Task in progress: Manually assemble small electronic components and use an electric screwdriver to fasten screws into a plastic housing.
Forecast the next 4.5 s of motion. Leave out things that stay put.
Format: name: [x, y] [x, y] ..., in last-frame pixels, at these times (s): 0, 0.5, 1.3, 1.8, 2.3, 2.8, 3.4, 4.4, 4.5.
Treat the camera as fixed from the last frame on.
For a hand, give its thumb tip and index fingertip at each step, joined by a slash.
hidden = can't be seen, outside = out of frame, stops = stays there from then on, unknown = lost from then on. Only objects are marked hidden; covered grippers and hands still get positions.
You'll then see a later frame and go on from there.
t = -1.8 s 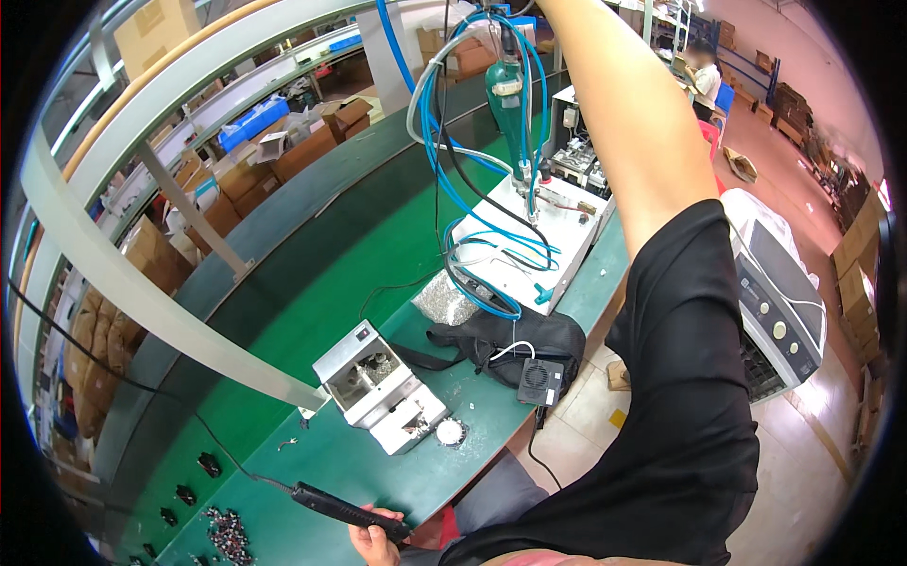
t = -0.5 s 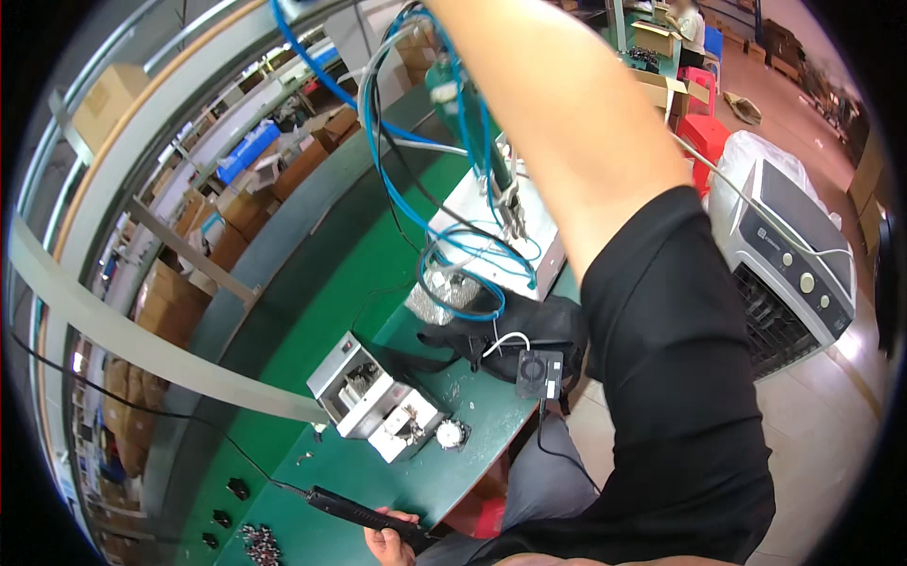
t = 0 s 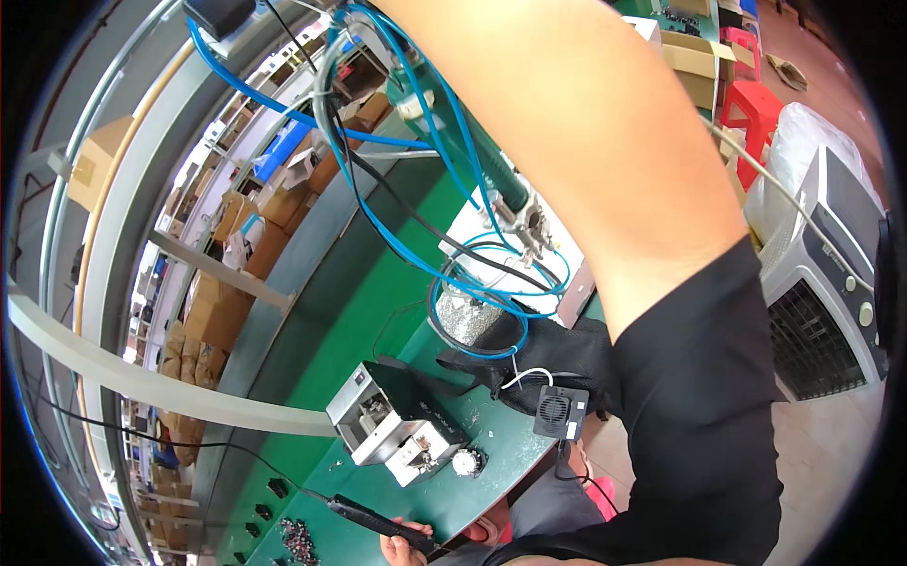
black electric screwdriver: [380, 524] [379, 524] [385, 520] [389, 518] [383, 509] [372, 538] [421, 554] [414, 541] [415, 543]
left hand: [395, 543]/[396, 525] [406, 552]/[417, 530] [404, 548]/[404, 530] [406, 534]/[411, 511] [393, 520]/[400, 498] [394, 556]/[394, 517] outside outside outside
right hand: [303, 2]/outside [305, 71]/[323, 61] [333, 30]/[354, 27] outside [809, 386]/[810, 376] [490, 541]/[489, 521] [401, 563]/[391, 531] [400, 551]/[408, 508] [405, 552]/[410, 513]

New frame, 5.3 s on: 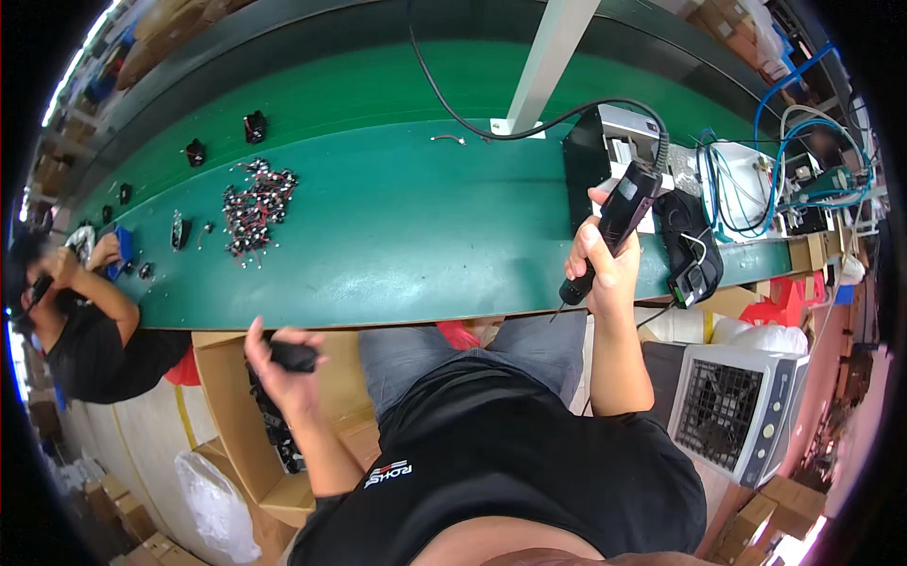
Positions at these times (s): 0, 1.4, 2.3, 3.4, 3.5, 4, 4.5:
black electric screwdriver: [612, 229] [483, 228] [458, 199] [533, 229] [539, 227] [476, 276] [463, 276]
black plastic housing: [293, 357] [280, 242] [395, 244] [464, 275] [472, 284] [456, 301] [463, 303]
small black wired component: hidden hidden [433, 221] [493, 245] [499, 245] hidden hidden
left hand: [255, 352]/[263, 317] [284, 201]/[281, 203] [422, 237]/[417, 212] [483, 253]/[483, 248] [471, 262]/[473, 241] [487, 312]/[470, 237] [492, 316]/[477, 250]
right hand: [579, 230]/[591, 194] [453, 252]/[464, 226] [430, 232]/[440, 192] [500, 255]/[524, 221] [508, 253]/[530, 219] [491, 296]/[486, 248] [486, 298]/[479, 251]

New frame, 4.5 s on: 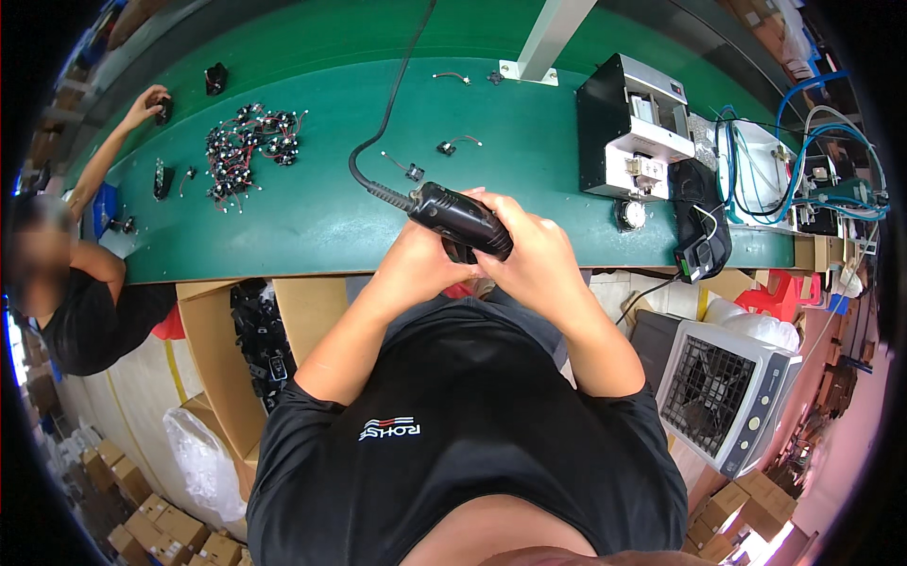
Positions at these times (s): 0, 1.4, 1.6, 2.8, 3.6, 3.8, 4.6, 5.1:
black electric screwdriver: [461, 222] [660, 216] [681, 200] [703, 149] [602, 194] [598, 192] [744, 170] [711, 168]
black plastic housing: [459, 252] [456, 213] [470, 206] [484, 223] [503, 231] [502, 230] [498, 219] [497, 220]
small black wired component: hidden [459, 210] [470, 209] [484, 226] [502, 234] [502, 233] [498, 222] [498, 223]
left hand: [489, 269]/[479, 195] [475, 245]/[456, 217] [489, 242]/[469, 180] [502, 259]/[491, 194] [514, 265]/[506, 204] [515, 264]/[506, 205] [510, 253]/[501, 192] [512, 251]/[500, 193]
right hand: [485, 248]/[480, 197] [692, 220]/[655, 177] [715, 204]/[677, 160] [729, 157]/[697, 118] [628, 242]/[564, 147] [617, 240]/[556, 150] [766, 208]/[730, 124] [757, 202]/[695, 123]

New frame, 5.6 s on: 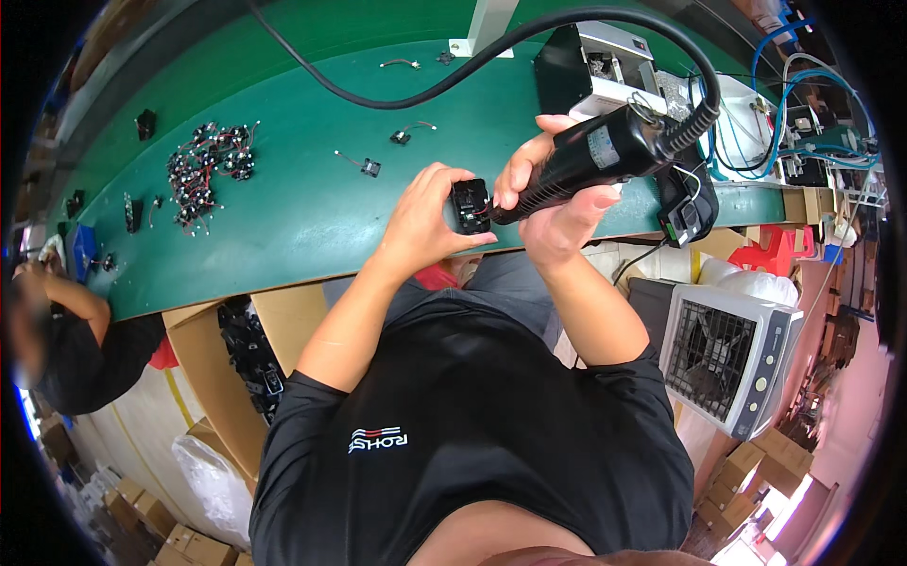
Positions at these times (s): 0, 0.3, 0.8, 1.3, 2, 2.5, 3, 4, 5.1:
black electric screwdriver: [584, 163] [586, 169] [590, 166] [584, 172] [561, 147] [571, 151] [649, 113] [418, 103] [505, 261]
black plastic housing: [471, 205] [470, 204] [469, 202] [472, 203] [469, 209] [469, 205] [448, 181] [298, 46] [298, 46]
small black wired component: [400, 137] [400, 137] [400, 137] [400, 137] [400, 137] [400, 137] [400, 137] hidden [466, 287]
left hand: [488, 240]/[469, 180] [491, 237]/[469, 182] [489, 233]/[466, 176] [491, 235]/[471, 177] [486, 239]/[470, 179] [487, 236]/[468, 178] [468, 204]/[451, 139] [274, 356]/[266, 351] [274, 306]/[263, 316]
right hand: [622, 209]/[537, 117] [617, 223]/[533, 133] [618, 222]/[534, 116] [609, 228]/[530, 133] [585, 183]/[524, 107] [588, 193]/[527, 113] [710, 157]/[617, 54] [432, 124]/[426, 88] [477, 283]/[497, 253]

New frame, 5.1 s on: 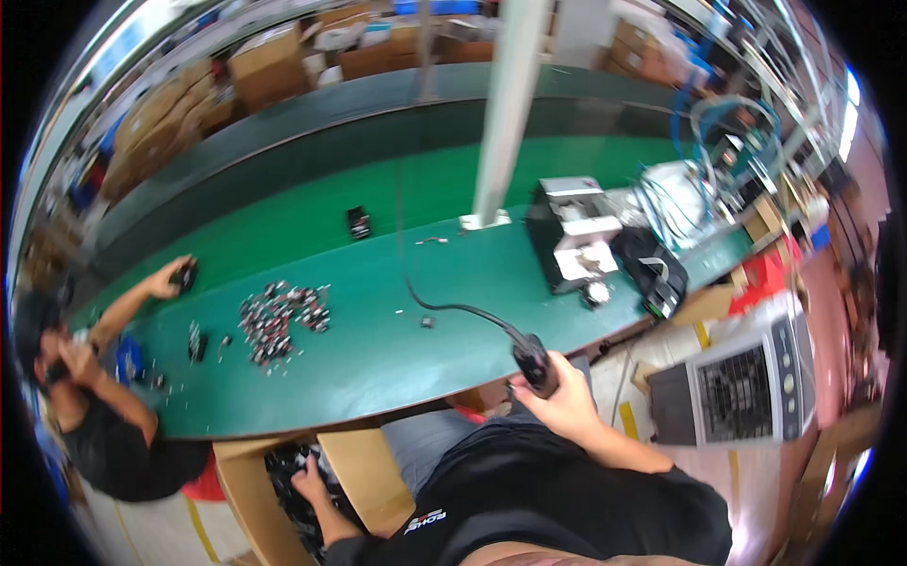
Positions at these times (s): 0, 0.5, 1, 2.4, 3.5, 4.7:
black electric screwdriver: [536, 368] [511, 338] [483, 345] [605, 250] [577, 252] [591, 271]
black plastic housing: hidden [389, 391] hidden [493, 328] [501, 331] [504, 339]
small black wired component: [512, 392] [515, 369] hidden [499, 327] [504, 329] [507, 336]
left hand: [322, 454]/[309, 463] [384, 413]/[377, 365] [499, 375]/[484, 321] [508, 354]/[494, 328] [520, 355]/[498, 307] [517, 362]/[503, 315]
right hand: [519, 389]/[529, 364] [505, 373]/[510, 347] [506, 370]/[509, 334] [639, 250]/[580, 228] [625, 263]/[551, 219] [642, 289]/[557, 243]

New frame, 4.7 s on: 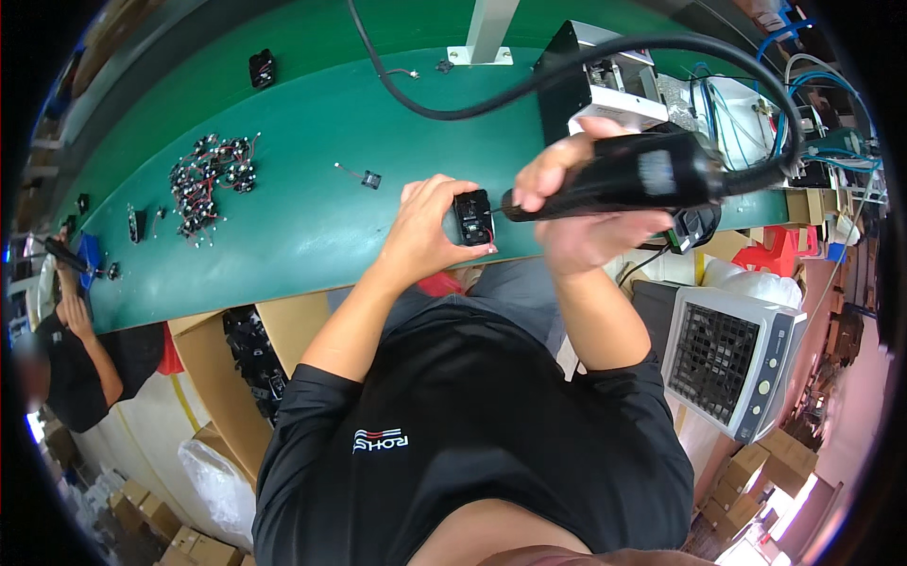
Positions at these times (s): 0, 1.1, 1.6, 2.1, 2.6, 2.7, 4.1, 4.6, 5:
black electric screwdriver: [616, 177] [535, 142] [703, 134] [669, 152] [577, 176] [576, 176] [642, 131] [369, 156] [382, 129]
black plastic housing: [472, 218] [467, 224] [468, 219] [470, 214] [469, 214] [470, 214] [332, 38] [319, 34] [319, 34]
right hand: [685, 240]/[573, 114] [578, 205]/[490, 110] [739, 177]/[682, 88] [733, 189]/[640, 96] [638, 224]/[536, 124] [637, 223]/[534, 125] [708, 126]/[638, 79] [384, 195]/[393, 146] [388, 170]/[388, 130]

